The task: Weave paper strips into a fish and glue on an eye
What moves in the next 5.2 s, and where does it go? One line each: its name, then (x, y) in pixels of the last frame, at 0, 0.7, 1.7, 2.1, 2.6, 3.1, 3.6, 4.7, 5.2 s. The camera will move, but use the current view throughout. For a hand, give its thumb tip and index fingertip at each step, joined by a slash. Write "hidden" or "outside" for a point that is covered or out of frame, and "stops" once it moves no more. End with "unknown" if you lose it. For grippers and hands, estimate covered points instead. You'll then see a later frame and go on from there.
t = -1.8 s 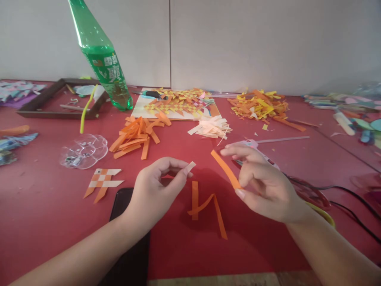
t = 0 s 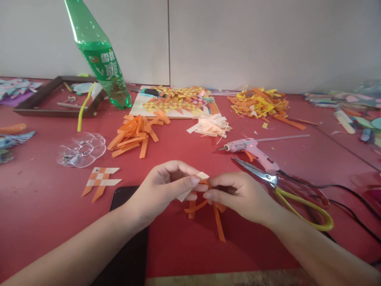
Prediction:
cream paper strip: (194, 183) (181, 171) (189, 184) (195, 178) (196, 184) hidden hidden hidden hidden
orange paper strip: (212, 191) (209, 171) (210, 178) (209, 174) (212, 188) (213, 189) (214, 193) stops
left hand: (199, 176)/(198, 179) (186, 162)/(185, 167) (197, 175)/(195, 176) (199, 174)/(196, 178) (201, 180)/(198, 182) (203, 183)/(201, 185) (206, 185)/(203, 186) (204, 185)/(204, 184) (204, 188)/(204, 187)
right hand: (202, 194)/(202, 199) (218, 167)/(215, 166) (211, 180)/(209, 176) (213, 175)/(209, 176) (207, 181)/(215, 176) (208, 182)/(208, 179) (208, 185)/(208, 183) (208, 184)/(207, 180) (208, 183)/(206, 185)

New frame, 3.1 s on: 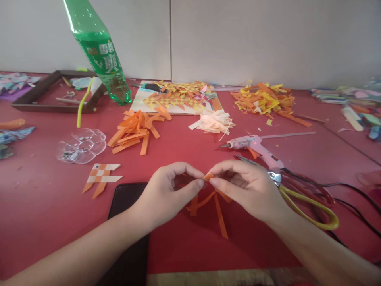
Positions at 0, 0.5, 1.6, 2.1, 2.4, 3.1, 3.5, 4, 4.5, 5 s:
orange paper strip: (217, 187) (217, 191) (219, 190) (217, 190) (217, 192) (217, 193) (217, 197) (221, 202) (216, 202) (219, 191)
left hand: (206, 180)/(204, 182) (209, 182)/(206, 184) (207, 183)/(207, 182) (207, 185)/(207, 185) (209, 186)/(208, 185) (209, 187)/(209, 189) (210, 191)/(209, 191) (210, 189)/(210, 192) (209, 196)/(208, 198) (208, 180)/(208, 186)
right hand: (211, 179)/(211, 176) (210, 182)/(210, 180) (211, 182)/(210, 177) (211, 181)/(209, 183) (212, 181)/(210, 185) (212, 182)/(212, 187) (214, 185)/(215, 191) (214, 185)/(215, 191) (214, 192)/(216, 200) (212, 181)/(211, 187)

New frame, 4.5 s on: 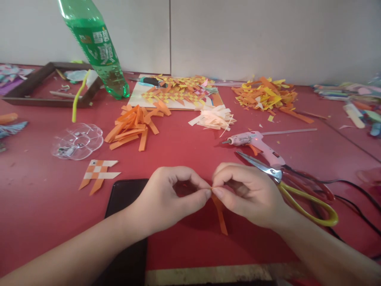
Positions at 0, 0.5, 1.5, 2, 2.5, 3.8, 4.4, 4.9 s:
pink hot glue gun: (254, 142) (254, 142) (254, 142) (254, 141) hidden (241, 179) stops
cream paper strip: hidden hidden (202, 172) (192, 154) (193, 155) (191, 151) stops
orange paper strip: (216, 199) (219, 188) (223, 180) (206, 174) (201, 176) (196, 173) stops
left hand: (210, 193)/(208, 195) (208, 177)/(209, 182) (205, 175)/(200, 176) (192, 158)/(190, 153) (189, 158)/(185, 158) (187, 155)/(184, 158) stops
right hand: (215, 189)/(217, 196) (213, 178)/(211, 184) (233, 156)/(225, 158) (259, 153)/(266, 154) unknown

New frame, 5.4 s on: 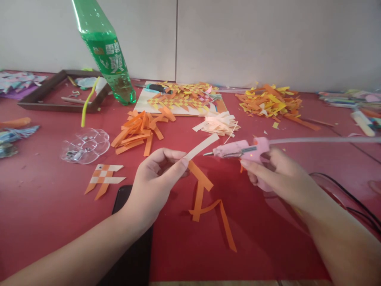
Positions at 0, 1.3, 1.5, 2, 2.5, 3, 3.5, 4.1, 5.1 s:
pink hot glue gun: (247, 153) (235, 155) stops
cream paper strip: (192, 154) (193, 154) (193, 155) (194, 156) (194, 156) (206, 165) (211, 175) stops
orange paper strip: (201, 176) (202, 179) (202, 179) (203, 179) (203, 179) (209, 191) (211, 203) stops
orange paper strip: (221, 206) (231, 207) (230, 206) (236, 217) (221, 220) (241, 179) (247, 172) stops
left hand: (187, 158)/(184, 162) (188, 158)/(184, 161) (189, 157)/(185, 161) (189, 158)/(185, 161) (190, 158)/(186, 161) (199, 169)/(193, 172) (206, 177)/(201, 179) (204, 176)/(199, 179) (203, 176)/(198, 178)
right hand: (242, 159)/(249, 165) (234, 198)/(222, 202) (245, 209)/(218, 197) (228, 221)/(221, 217) (229, 212)/(230, 220) (237, 163)/(236, 158) (247, 162)/(253, 161) (247, 166)/(257, 164) (248, 168)/(259, 167)

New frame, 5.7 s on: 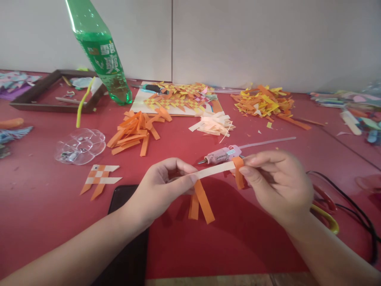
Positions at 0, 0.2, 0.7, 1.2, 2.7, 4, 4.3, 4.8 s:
cream paper strip: (205, 172) (205, 173) (207, 174) (208, 175) (207, 176) (219, 174) (218, 175) (219, 177)
orange paper strip: (204, 202) (205, 203) (208, 200) (205, 194) (211, 200) (212, 198) (213, 199) (211, 203)
orange paper strip: (240, 171) (239, 172) (229, 179) (215, 189) (221, 183) (215, 182) (216, 185) (217, 195)
left hand: (198, 174)/(194, 177) (198, 175)/(194, 178) (203, 177)/(197, 179) (205, 178)/(199, 180) (206, 179)/(200, 179) (206, 182)/(200, 184) stops
right hand: (242, 167)/(251, 165) (240, 168)/(250, 166) (231, 170)/(229, 173) (222, 179)/(218, 166) (215, 178)/(208, 175) (213, 182)/(208, 181) (212, 182)/(208, 181) (211, 186)/(208, 188)

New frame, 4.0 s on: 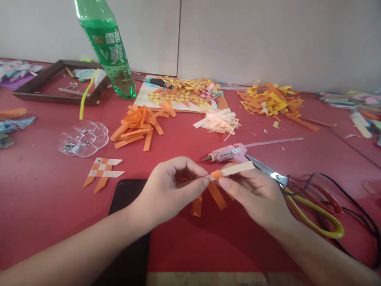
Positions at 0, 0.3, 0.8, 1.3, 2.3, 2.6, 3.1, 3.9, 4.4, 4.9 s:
cream paper strip: (225, 172) (225, 173) (225, 175) (225, 175) (203, 181) (205, 183) (203, 187) (200, 184) (199, 181) (197, 182)
orange paper strip: (217, 195) (218, 196) (216, 200) (218, 201) (219, 189) (224, 184) (222, 184) (221, 180) (220, 177) (218, 175)
orange paper strip: (221, 180) (222, 183) (223, 193) (222, 192) (226, 184) (228, 177) (227, 176) (224, 171) (223, 168) (220, 166)
left hand: (212, 179)/(205, 181) (212, 179)/(205, 181) (212, 180)/(205, 180) (212, 181)/(205, 181) (209, 173)/(206, 181) (209, 173)/(205, 181) (208, 172)/(202, 183) (205, 168)/(199, 180) (204, 168)/(197, 178) (200, 165)/(193, 175)
right hand: (218, 179)/(213, 178) (217, 180)/(213, 179) (216, 183)/(213, 185) (214, 185)/(210, 188) (216, 183)/(219, 192) (219, 177)/(222, 186) (220, 176)/(221, 182) (225, 172)/(226, 183) stops

